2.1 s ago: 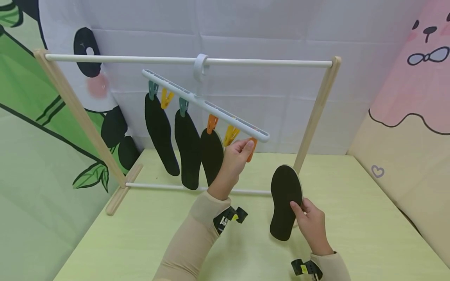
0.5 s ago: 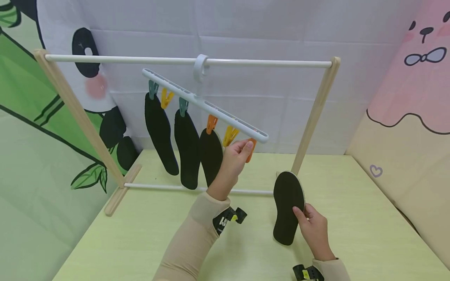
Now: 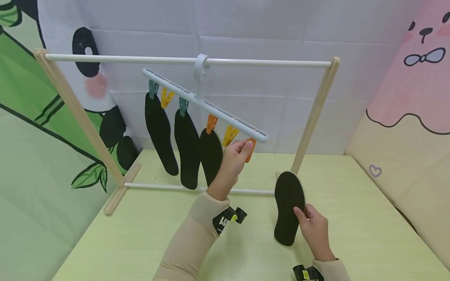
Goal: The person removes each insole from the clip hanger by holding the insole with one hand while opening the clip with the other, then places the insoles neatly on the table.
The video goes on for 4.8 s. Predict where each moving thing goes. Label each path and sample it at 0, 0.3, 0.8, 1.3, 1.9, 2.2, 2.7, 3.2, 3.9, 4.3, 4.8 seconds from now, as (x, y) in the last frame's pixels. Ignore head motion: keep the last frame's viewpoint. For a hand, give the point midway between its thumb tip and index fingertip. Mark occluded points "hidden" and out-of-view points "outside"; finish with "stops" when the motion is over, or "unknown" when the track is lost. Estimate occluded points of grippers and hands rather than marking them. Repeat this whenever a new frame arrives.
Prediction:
black insole: (289, 208) (290, 208) (290, 209) (292, 209) (294, 210) (295, 211) (299, 213) (303, 212) (307, 214) (309, 215) (314, 215)
right hand: (288, 209) (289, 208) (289, 208) (291, 210) (294, 210) (296, 210) (300, 212) (303, 212) (308, 213) (311, 214) (315, 213)

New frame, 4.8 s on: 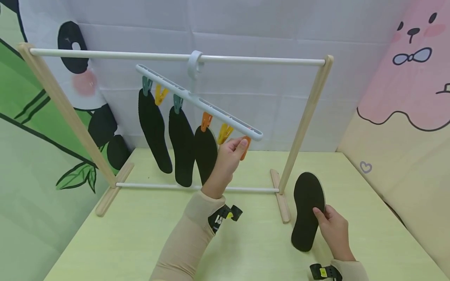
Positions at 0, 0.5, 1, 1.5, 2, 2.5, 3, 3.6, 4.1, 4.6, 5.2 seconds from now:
black insole: (308, 212) (310, 213) (311, 213) (312, 214) (312, 216) (312, 218) (313, 219) (313, 223) stops
right hand: (308, 210) (311, 210) (312, 210) (313, 210) (314, 212) (313, 214) (314, 214) (316, 218) stops

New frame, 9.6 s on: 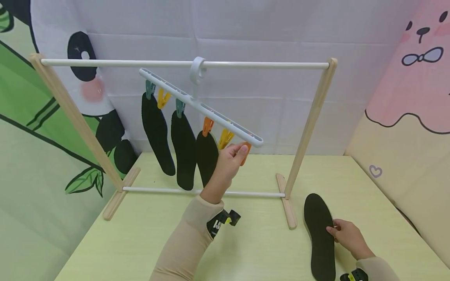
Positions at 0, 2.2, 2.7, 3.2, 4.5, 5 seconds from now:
black insole: (321, 236) (320, 242) (320, 242) (320, 242) (312, 243) (310, 245)

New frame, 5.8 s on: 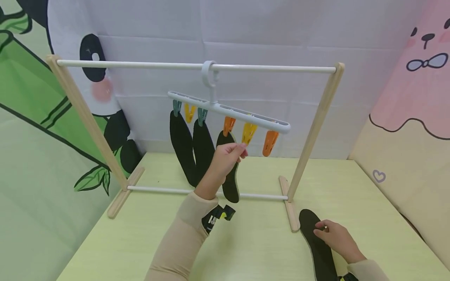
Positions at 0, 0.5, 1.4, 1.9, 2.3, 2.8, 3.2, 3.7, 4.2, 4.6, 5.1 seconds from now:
black insole: (231, 173) (231, 173) (236, 166) (239, 169) (240, 171) (237, 172) (238, 175) (238, 176) (233, 178) (234, 177) (237, 177)
left hand: (240, 150) (220, 129) (226, 130) (229, 133) stops
right hand: (307, 227) (309, 228) (299, 224) (288, 218) (279, 219) (270, 215) (259, 214) (251, 213) (243, 215) (242, 213) (241, 210)

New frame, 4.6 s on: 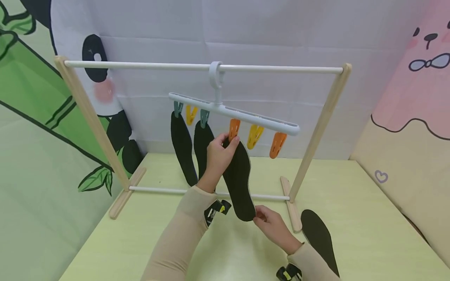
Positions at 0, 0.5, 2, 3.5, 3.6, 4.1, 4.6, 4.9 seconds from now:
black insole: (238, 178) (241, 178) (238, 184) (234, 183) stops
pale blue clip hanger with colored clips: (227, 112) (228, 111) (229, 112) (220, 111) stops
left hand: (230, 137) (232, 136) (227, 124) (223, 125) stops
right hand: (245, 213) (244, 210) (235, 200) stops

